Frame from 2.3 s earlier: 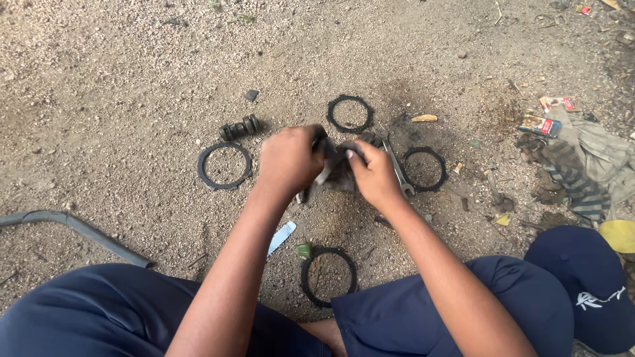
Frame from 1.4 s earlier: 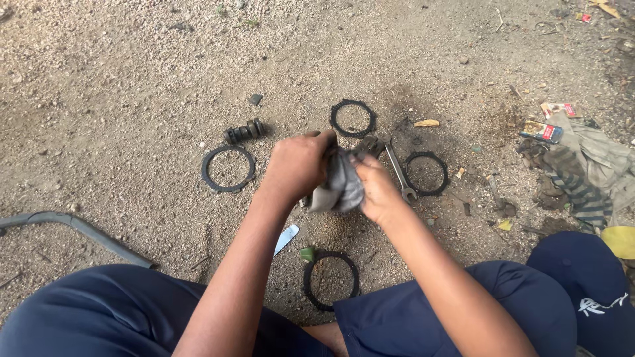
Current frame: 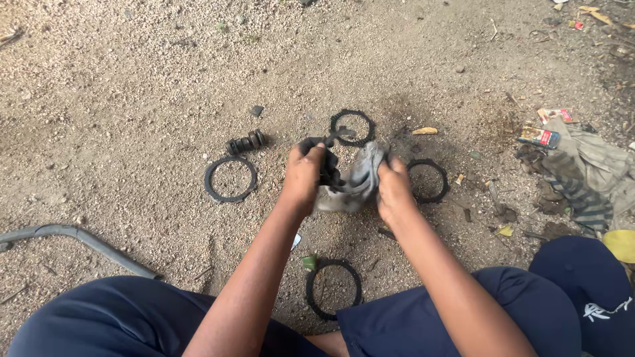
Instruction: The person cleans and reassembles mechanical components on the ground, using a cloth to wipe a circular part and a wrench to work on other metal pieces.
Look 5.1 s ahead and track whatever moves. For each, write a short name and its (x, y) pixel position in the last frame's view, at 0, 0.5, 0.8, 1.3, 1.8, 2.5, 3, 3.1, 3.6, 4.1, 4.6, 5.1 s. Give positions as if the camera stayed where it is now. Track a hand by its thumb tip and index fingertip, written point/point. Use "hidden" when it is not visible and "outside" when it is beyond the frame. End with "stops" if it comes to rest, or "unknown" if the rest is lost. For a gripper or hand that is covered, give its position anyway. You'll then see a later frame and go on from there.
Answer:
metal clutch plate ring: (347, 159) (341, 164) (342, 159) (341, 149) (334, 156) (334, 147) (353, 143) (348, 143) (361, 148) (343, 133) (354, 139) (361, 146)
grey cloth rag: (357, 180) (355, 178) (359, 181) (353, 180) (353, 175) (363, 179) (367, 184) (364, 181) (374, 176) (363, 178) (362, 180) (371, 182)
left hand: (320, 146)/(328, 149) (309, 152)/(322, 157) (313, 143)/(326, 152) (304, 143)/(318, 150) (301, 147)/(312, 152) (300, 139)/(311, 143) (320, 146)/(327, 150) (316, 143)/(323, 150) (343, 159)/(345, 159) (322, 150)/(324, 150) (333, 154)/(336, 156) (341, 158)/(335, 157)
right hand: (377, 156)/(371, 150) (369, 157)/(365, 151) (386, 147)/(364, 151) (365, 163)/(361, 165) (365, 166)/(359, 168) (377, 172)/(362, 175) (371, 169)/(369, 163) (369, 165)/(367, 160) (394, 151)/(384, 155) (374, 167)/(371, 160) (370, 165)/(367, 161) (389, 152)/(380, 161)

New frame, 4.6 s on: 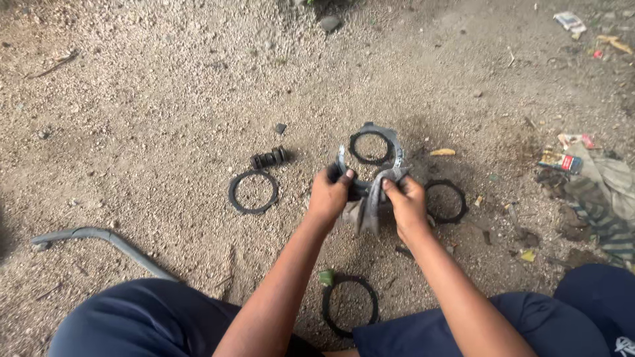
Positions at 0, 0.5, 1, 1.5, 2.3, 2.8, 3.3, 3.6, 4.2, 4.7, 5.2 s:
metal clutch plate ring: (370, 157) (377, 164) (385, 160) (365, 140) (368, 154) (379, 158) (362, 164) (359, 162) (366, 194) (370, 197) (350, 177)
grey cloth rag: (377, 196) (382, 198) (396, 185) (386, 187) (396, 180) (389, 187) (406, 186) (381, 193) (387, 194) (386, 197) (400, 189)
left hand: (350, 170)/(353, 172) (357, 175)/(352, 173) (362, 177)/(358, 180) (355, 165)/(355, 167) (378, 186)/(379, 187) (380, 186)/(381, 192) (388, 194)/(378, 193) (376, 194)/(372, 186) (349, 164)/(353, 168) (346, 167)/(355, 170) (324, 151)/(337, 144)
right hand: (385, 182)/(383, 178) (404, 169)/(395, 179) (417, 167)/(407, 170) (388, 180)/(385, 173) (412, 168)/(401, 168) (396, 183)/(391, 181) (426, 174)/(401, 174) (391, 187)/(385, 181) (393, 179)/(387, 175) (390, 178)/(382, 182) (433, 168)/(394, 167)

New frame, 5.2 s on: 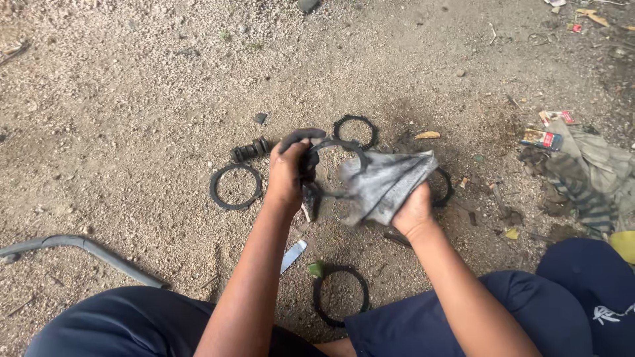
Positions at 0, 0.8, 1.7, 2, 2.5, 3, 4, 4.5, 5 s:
metal clutch plate ring: (334, 169) (334, 161) (318, 184) (308, 191) (303, 189) (292, 184) (289, 171) (284, 171) (282, 174)
grey cloth rag: (385, 184) (371, 200) (361, 184) stops
silver open-ended wrench: (402, 182) (402, 182) (402, 182) (402, 182) (402, 182) (405, 180) (410, 177) (369, 182) (355, 176)
left hand: (305, 143)/(319, 134) (333, 198)/(354, 174) (325, 211)/(314, 204) (281, 194)/(274, 199) (284, 198)/(262, 189) (275, 193)/(247, 170) (270, 184)/(266, 178) (270, 186)/(260, 183) (270, 188)/(265, 190)
right hand: (419, 155)/(379, 155) (376, 168)/(375, 162) (342, 197)/(342, 194) (331, 204)/(330, 204) (321, 205)/(318, 203) (374, 181)/(377, 178) (423, 199)/(427, 195) (378, 203)/(377, 182) (356, 193)/(355, 192)

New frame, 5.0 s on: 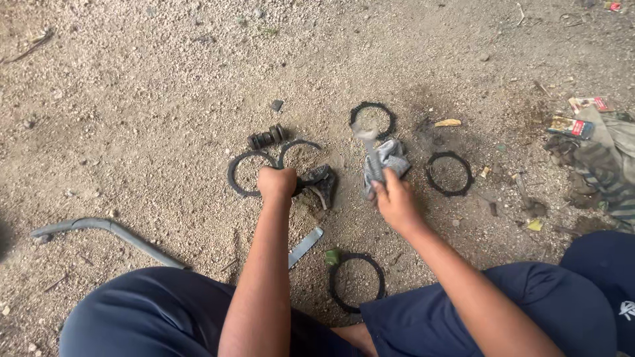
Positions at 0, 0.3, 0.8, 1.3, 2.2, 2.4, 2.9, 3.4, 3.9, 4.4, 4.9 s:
silver open-ended wrench: (376, 166) (379, 157) (354, 190) (374, 154) (350, 182) (365, 178) (352, 169) (348, 183) (365, 152) (346, 194) (388, 162)
left hand: (289, 176)/(284, 178) (290, 174)/(281, 174) (285, 169)/(280, 167) (285, 168)/(279, 165) (282, 164)/(272, 162) (284, 168)/(277, 166) (283, 168)/(276, 167) (283, 167)/(273, 166) (286, 163)/(275, 162) (287, 171)/(279, 171) (287, 165)/(278, 165)
right hand: (375, 183)/(373, 182) (381, 174)/(375, 177) (361, 201)/(363, 201) (377, 176)/(376, 181) (357, 195)/(356, 196) (357, 183)/(354, 187) (359, 182)/(359, 190) (357, 198)/(354, 198) (369, 173)/(366, 181) (355, 212)/(355, 215) (379, 182)/(370, 186)

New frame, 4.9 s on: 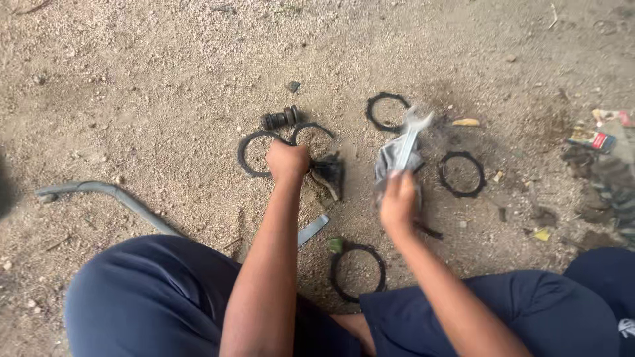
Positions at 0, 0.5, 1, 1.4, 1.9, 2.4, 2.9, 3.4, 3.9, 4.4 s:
metal clutch plate ring: (313, 145) (313, 153) (313, 150) (312, 154) (316, 153) (316, 156) (311, 155) (329, 154) stops
silver open-ended wrench: (405, 157) (368, 162) (357, 189) (367, 171) (357, 188) (384, 171) (444, 159) (431, 159) (404, 183) (383, 174)
left hand: (301, 151)/(290, 150) (298, 153)/(286, 151) (299, 154)/(290, 153) (300, 157)/(288, 159) (301, 151)/(289, 150) (300, 156)/(287, 152) (303, 167)/(280, 160) (313, 165)/(306, 161) (313, 152)/(310, 146) (317, 157)/(311, 152)
right hand: (392, 176)/(383, 180) (373, 179)/(373, 171) (360, 197)/(359, 213) (372, 182)/(372, 178) (366, 198)/(369, 198) (383, 181)/(376, 181) (441, 160)/(429, 174) (429, 164)/(418, 176) (408, 196)/(399, 193) (393, 189)/(386, 195)

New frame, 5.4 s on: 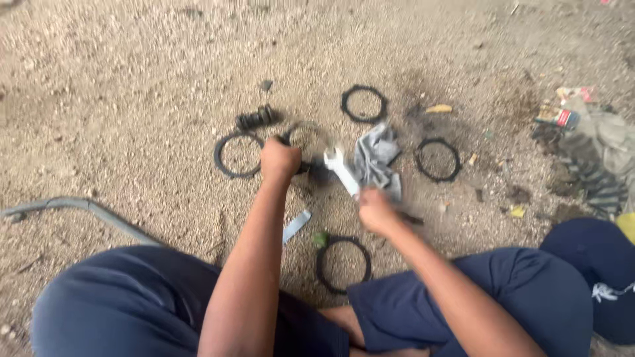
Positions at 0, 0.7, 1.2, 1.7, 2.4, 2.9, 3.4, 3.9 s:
silver open-ended wrench: (350, 184) (359, 172) (346, 180) (336, 171) (380, 148) (342, 183) (364, 142) (385, 156)
right hand: (358, 188)/(354, 200) (360, 178)/(355, 183) (365, 187)/(356, 197) (341, 182)/(338, 191) (384, 164)/(378, 170) (358, 187)/(355, 197) (366, 167)/(357, 173) (385, 166)/(373, 175)

